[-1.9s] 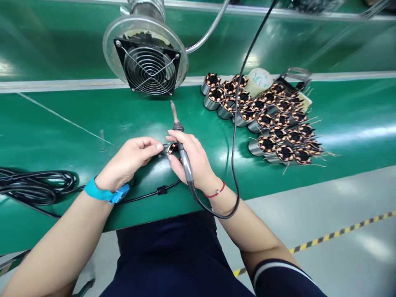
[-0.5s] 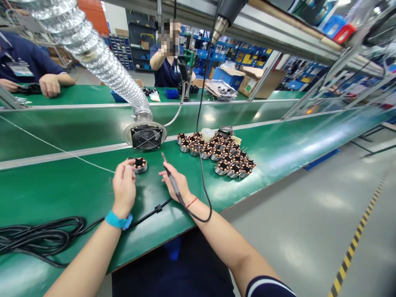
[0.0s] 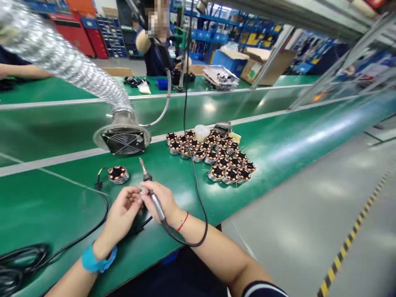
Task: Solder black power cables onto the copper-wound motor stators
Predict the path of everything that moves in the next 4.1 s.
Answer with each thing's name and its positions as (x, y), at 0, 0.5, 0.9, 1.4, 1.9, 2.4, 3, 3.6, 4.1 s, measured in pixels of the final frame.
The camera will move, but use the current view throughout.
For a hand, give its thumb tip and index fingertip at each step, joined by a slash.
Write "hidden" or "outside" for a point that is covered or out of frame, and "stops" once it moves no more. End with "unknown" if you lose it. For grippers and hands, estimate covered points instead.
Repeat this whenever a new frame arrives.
soldering iron: (153, 196) (254, 211) (219, 174) (156, 195) (154, 198) (159, 189) (161, 189) (167, 185) (163, 188)
copper-wound motor stator: hidden hidden (214, 174) (149, 192) (147, 197) (152, 194) (154, 192) (158, 187) (149, 187)
black power cable: (144, 224) (144, 224) (144, 224) (144, 224) (144, 224) (144, 224) (144, 224) (127, 214) (90, 201)
left hand: (143, 198)/(141, 194) (146, 203)/(144, 207) (142, 196)/(141, 199) (138, 186)/(140, 191) (136, 191)/(134, 199) (140, 188)/(141, 193) (143, 194)/(145, 200) (147, 222)/(145, 219) (136, 204)/(135, 209)
right hand: (144, 197)/(140, 184) (237, 197)/(230, 181) (216, 179)/(212, 171) (152, 195)/(146, 192) (149, 204)/(141, 191) (150, 203)/(146, 187) (152, 200)/(148, 184) (161, 195)/(154, 175) (151, 196)/(153, 178)

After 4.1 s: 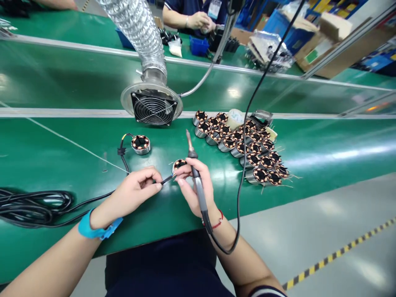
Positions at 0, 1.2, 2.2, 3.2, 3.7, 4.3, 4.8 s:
soldering iron: (197, 175) (186, 184) (206, 195) (205, 195) (197, 185) (185, 183) (182, 175)
black power cable: (145, 188) (146, 197) (129, 189) stops
thin solder wire: (68, 139) (68, 139) (91, 138) (96, 138) (94, 139) (84, 139) (69, 135)
left hand: (162, 183)/(159, 188) (168, 187)/(164, 200) (160, 172)/(157, 178) (158, 172)/(158, 176) (159, 171)/(158, 176) (161, 170)/(159, 176) (158, 169)/(157, 172)
right hand: (181, 180)/(187, 161) (169, 188)/(172, 172) (191, 190)/(190, 181) (191, 191)/(189, 182) (185, 184)/(188, 168) (174, 182)/(173, 163) (169, 173)/(170, 153)

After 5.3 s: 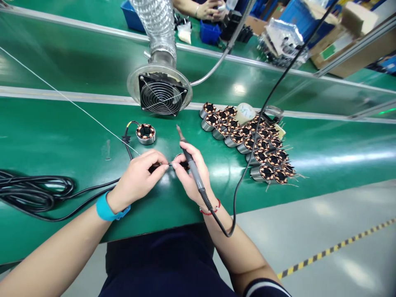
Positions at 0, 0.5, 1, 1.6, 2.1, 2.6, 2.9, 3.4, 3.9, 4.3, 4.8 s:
soldering iron: (193, 167) (185, 162) (206, 192) (208, 199) (208, 196) (201, 179) (194, 175) (188, 175) (193, 174) (191, 173) (191, 170)
thin solder wire: (74, 104) (78, 108) (88, 119) (96, 125) (98, 124) (90, 120) (82, 117) (84, 108) (83, 109) (84, 116) (90, 116)
right hand: (177, 164)/(181, 144) (176, 161)/(173, 144) (194, 187)/(195, 175) (193, 192)/(193, 181) (195, 191)/(196, 180) (187, 171)/(188, 153) (182, 169)/(181, 153) (177, 168)/(177, 152) (181, 168)/(180, 152) (182, 167)/(178, 153) (182, 165)/(177, 151)

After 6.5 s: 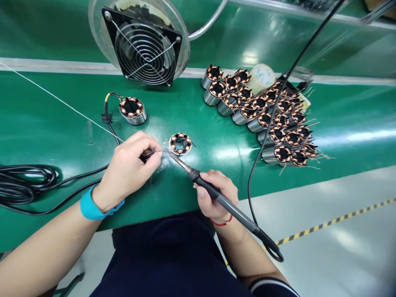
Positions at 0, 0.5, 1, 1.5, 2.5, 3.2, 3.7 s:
soldering iron: (213, 191) (215, 192) (215, 188) (201, 165) (185, 158) stops
copper-wound motor stator: (180, 144) (180, 144) (180, 144) (178, 145) (176, 154) stops
thin solder wire: (63, 103) (60, 103) (48, 99) (9, 81) outside stops
left hand: (157, 152)/(160, 156) (156, 152)/(160, 155) (156, 152)/(160, 154) (158, 150)/(161, 153) (165, 151)/(162, 153) stops
right hand: (197, 188)/(200, 176) (199, 188)/(202, 176) (198, 183)/(204, 169) (185, 162)/(184, 138) (176, 160)/(168, 137) (174, 159)/(168, 138) (174, 158)/(168, 140)

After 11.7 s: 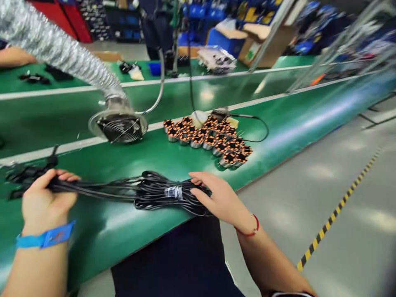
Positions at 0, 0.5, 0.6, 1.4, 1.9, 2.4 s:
bundle of black power cables: (152, 191) (151, 179) (152, 178) (152, 179) (144, 180) (144, 179)
left hand: (62, 162)/(58, 168) (62, 174)/(58, 173) (65, 172)/(61, 172) (70, 172)/(64, 171) (53, 174)/(47, 171) (66, 177)/(62, 173)
right hand: (192, 189)/(187, 176) (179, 166)/(176, 160) (178, 160)/(175, 156) (180, 189)/(177, 166) (174, 174)/(173, 166) (169, 188)/(174, 179)

